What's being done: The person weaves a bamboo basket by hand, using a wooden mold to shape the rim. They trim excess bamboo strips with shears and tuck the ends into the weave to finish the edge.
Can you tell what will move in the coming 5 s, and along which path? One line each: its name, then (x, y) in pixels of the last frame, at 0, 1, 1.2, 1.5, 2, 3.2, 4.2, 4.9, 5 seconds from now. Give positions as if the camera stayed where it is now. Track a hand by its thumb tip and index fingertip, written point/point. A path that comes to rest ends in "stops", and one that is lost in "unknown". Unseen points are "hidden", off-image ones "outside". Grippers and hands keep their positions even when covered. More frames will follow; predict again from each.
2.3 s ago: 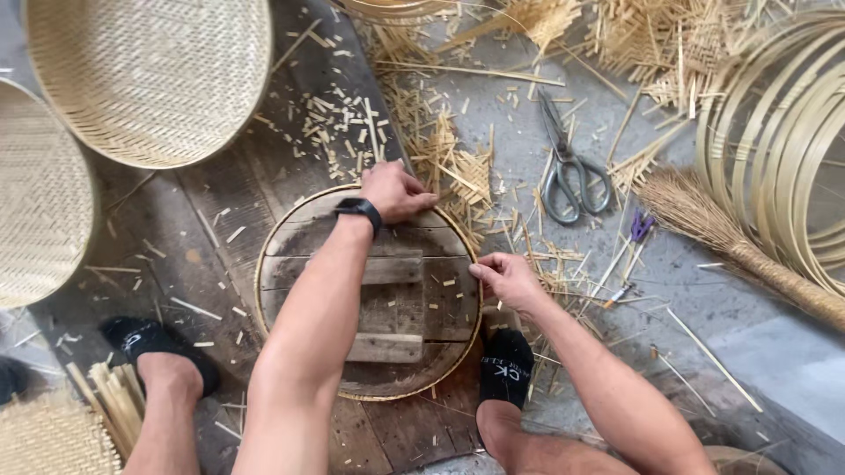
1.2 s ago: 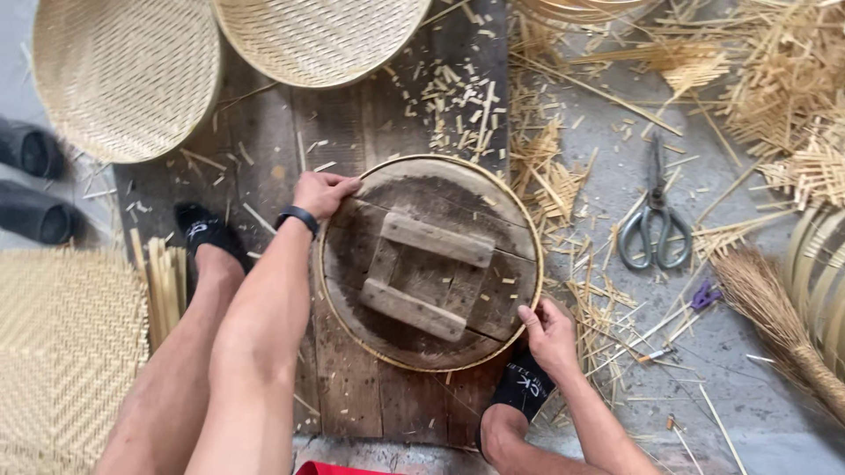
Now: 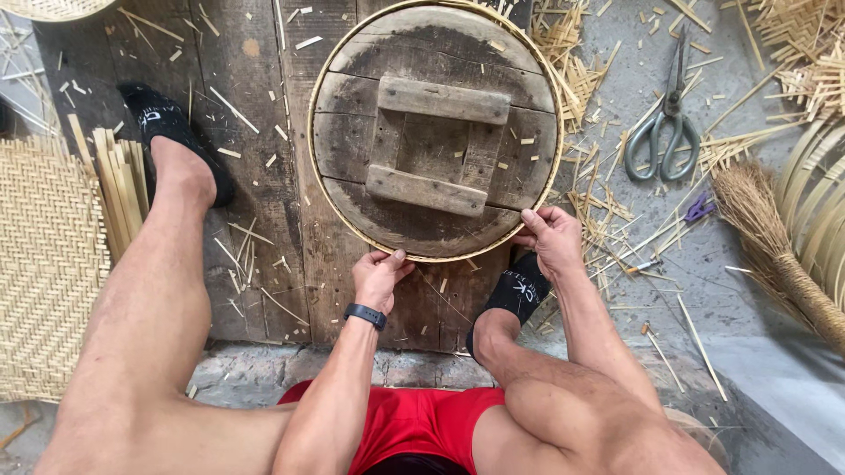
round wooden mold with handle: (434, 132) (431, 167) (519, 152) (789, 45) outside (757, 111) stops
golden woven bamboo basket: (434, 132) (439, 119) (385, 147) (397, 146) (405, 141) (429, 215) stops
thin bamboo rim strip: hidden hidden hidden hidden hidden (593, 452) (478, 234) (402, 375) (402, 421)
small purple clip: (698, 208) (698, 208) (698, 208) (698, 208) (698, 208) (698, 208) (698, 208) (687, 229) (694, 221)
left hand: (399, 252)/(393, 252) (346, 253)/(368, 242) (349, 236)/(352, 228) (301, 171)/(294, 160) (307, 126)/(299, 122) outside/(573, 444) (411, 436)/(414, 397) outside (43, 332)/(23, 319)
right hand: (527, 213)/(528, 215) (445, 228)/(451, 172) (582, 222)/(604, 159) (741, 86)/(827, 31) outside (627, 440)/(634, 436) outside (691, 252)/(700, 256) (723, 257)/(732, 255)

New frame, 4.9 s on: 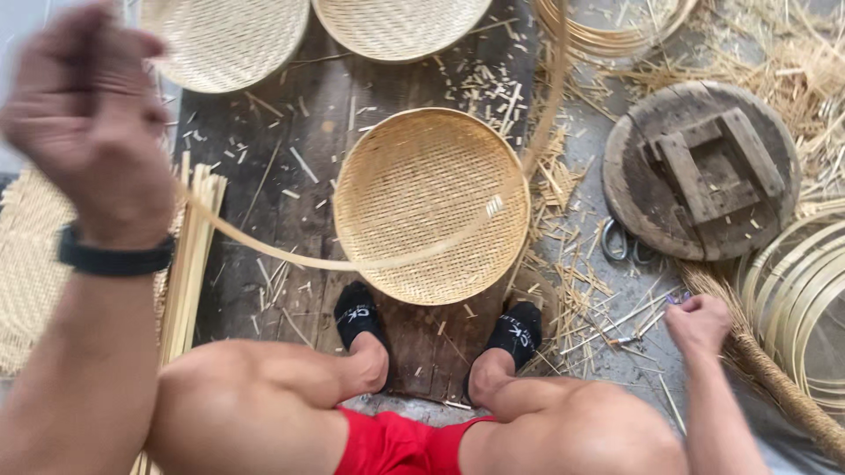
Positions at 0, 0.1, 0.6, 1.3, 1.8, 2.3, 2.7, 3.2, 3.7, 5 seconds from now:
thin bamboo rim strip: (363, 265) (353, 292) (451, 370) (538, 345) (437, 381) (416, 347) (420, 340) (412, 330) (427, 336) (402, 309)
small purple clip: (677, 301) (677, 285) (672, 106) (670, 170) (583, 229) (564, 232) (562, 224) (522, 158) (430, 123) (388, 101)
left hand: (118, 47)/(125, 37) (152, 70)/(146, 57) (270, 151)/(281, 138) (367, 122)/(367, 121) (339, 98)/(345, 101) (392, 142)/(396, 120) (392, 139)/(397, 128) (392, 139)/(396, 124) (397, 140)/(403, 129) (368, 306)/(359, 285)
right hand: (673, 305)/(682, 309) (696, 296)/(703, 293) (575, 87)/(593, 76) (607, 145)/(614, 146) (543, 206)/(548, 210) (533, 203)/(539, 206) (529, 200)/(541, 202) (479, 141)/(499, 149) (422, 117)/(427, 104) (445, 309)/(442, 298)

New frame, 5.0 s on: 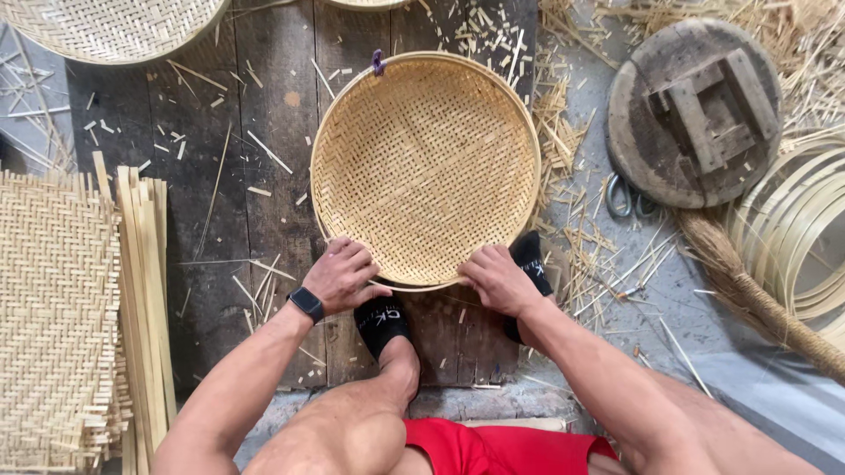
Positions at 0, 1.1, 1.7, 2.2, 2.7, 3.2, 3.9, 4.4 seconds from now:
thin bamboo rim strip: (422, 289) (425, 294) (434, 301) (432, 301) (433, 298) (428, 299) (425, 290) (424, 287)
right hand: (465, 282)/(460, 272) (472, 274)/(470, 273) (475, 271)/(476, 273) (475, 277)/(473, 265) (609, 171)/(594, 193) (466, 291)/(470, 280) (472, 285)/(463, 278) (465, 284)/(469, 274)

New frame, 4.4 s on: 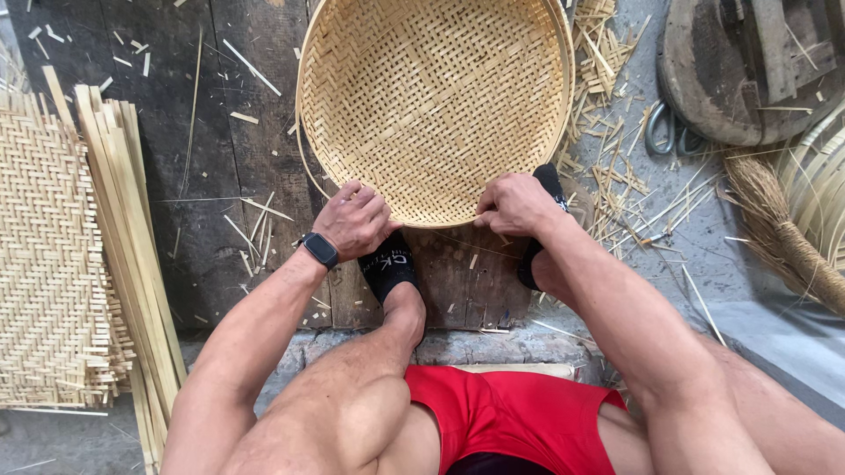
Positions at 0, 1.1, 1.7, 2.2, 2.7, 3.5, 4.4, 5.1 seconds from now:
thin bamboo rim strip: (434, 226) (437, 236) (427, 233) (428, 234) (419, 232) (427, 215) (424, 206) (410, 224)
left hand: (395, 222)/(380, 212) (388, 234)/(374, 216) (389, 228)/(375, 221) (387, 230)/(375, 219) (367, 226)/(341, 196) (375, 220)/(351, 193) (375, 209)/(346, 182) (374, 218)/(346, 189)
right hand: (481, 223)/(485, 212) (503, 223)/(500, 216) (460, 233)/(465, 227) (460, 239)/(469, 219) (470, 239)/(476, 222) outside outside (544, 41)/(560, 41)

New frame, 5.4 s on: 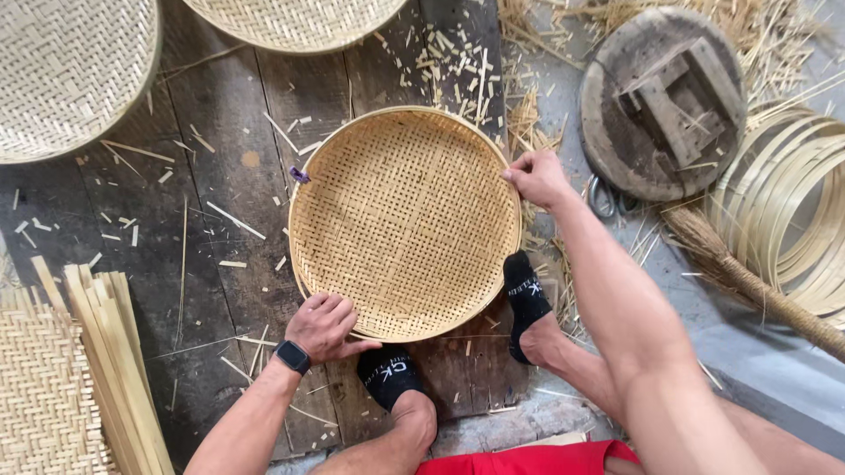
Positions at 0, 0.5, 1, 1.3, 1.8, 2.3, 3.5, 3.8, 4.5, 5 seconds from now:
golden woven bamboo basket: (405, 224) (401, 222) (404, 220) (406, 222) (408, 215) (413, 212) (413, 211) (411, 202) stops
thin bamboo rim strip: (403, 340) (405, 341) (406, 342) (414, 340) (416, 331) (420, 321) (434, 314) (413, 305) (419, 300) (407, 304)
small purple clip: (300, 175) (300, 175) (300, 175) (300, 175) (300, 175) (300, 175) (261, 164) (247, 239) stops
left hand: (378, 343)/(345, 322) (390, 343)/(358, 331) (387, 349)/(360, 334) (391, 346)/(360, 341) (391, 339)/(360, 327) (365, 326)/(339, 304) (366, 316)/(345, 296) (388, 313)/(360, 297) (384, 305)/(364, 296) (380, 303)/(367, 295)
right hand: (504, 174)/(509, 176) (515, 207)/(526, 202) (444, 339)/(445, 333) (444, 335)/(443, 330) (446, 332)/(452, 320) (445, 315)/(447, 299) (309, 170)/(290, 143) (420, 316)/(419, 304) (407, 306)/(413, 301) (408, 312)/(411, 304)

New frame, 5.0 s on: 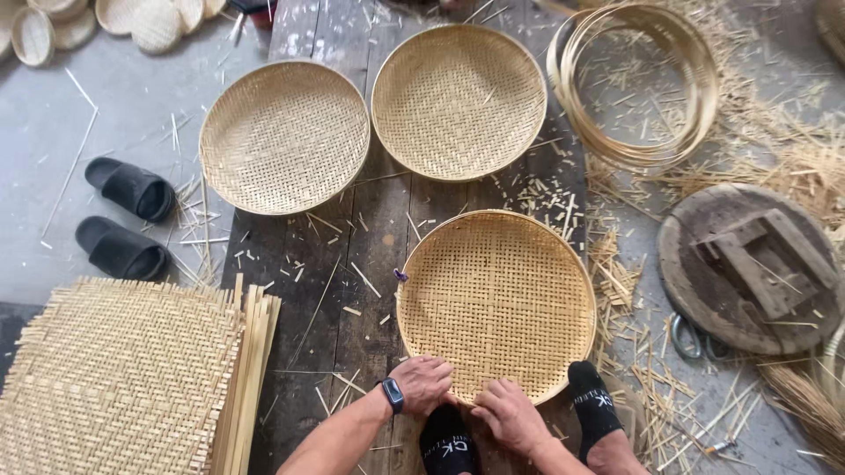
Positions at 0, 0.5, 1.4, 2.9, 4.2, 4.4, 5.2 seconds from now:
golden woven bamboo basket: (496, 309) (495, 309) (493, 317) (483, 326) (490, 316) (488, 313) (466, 307)
thin bamboo rim strip: (475, 405) (476, 405) (476, 414) (453, 419) (486, 432) (480, 432) (461, 423)
left hand: (450, 398)/(440, 387) (447, 395)/(443, 390) (451, 409)/(441, 400) (425, 402)/(424, 394) (430, 408)/(407, 402) (432, 399)/(425, 401) (438, 410)/(438, 413)
right hand: (475, 413)/(480, 405) (485, 413)/(486, 402) (473, 420)/(477, 414) (475, 447)/(477, 423) (539, 406)/(546, 409) (528, 424)/(529, 422) (519, 401)/(522, 405)

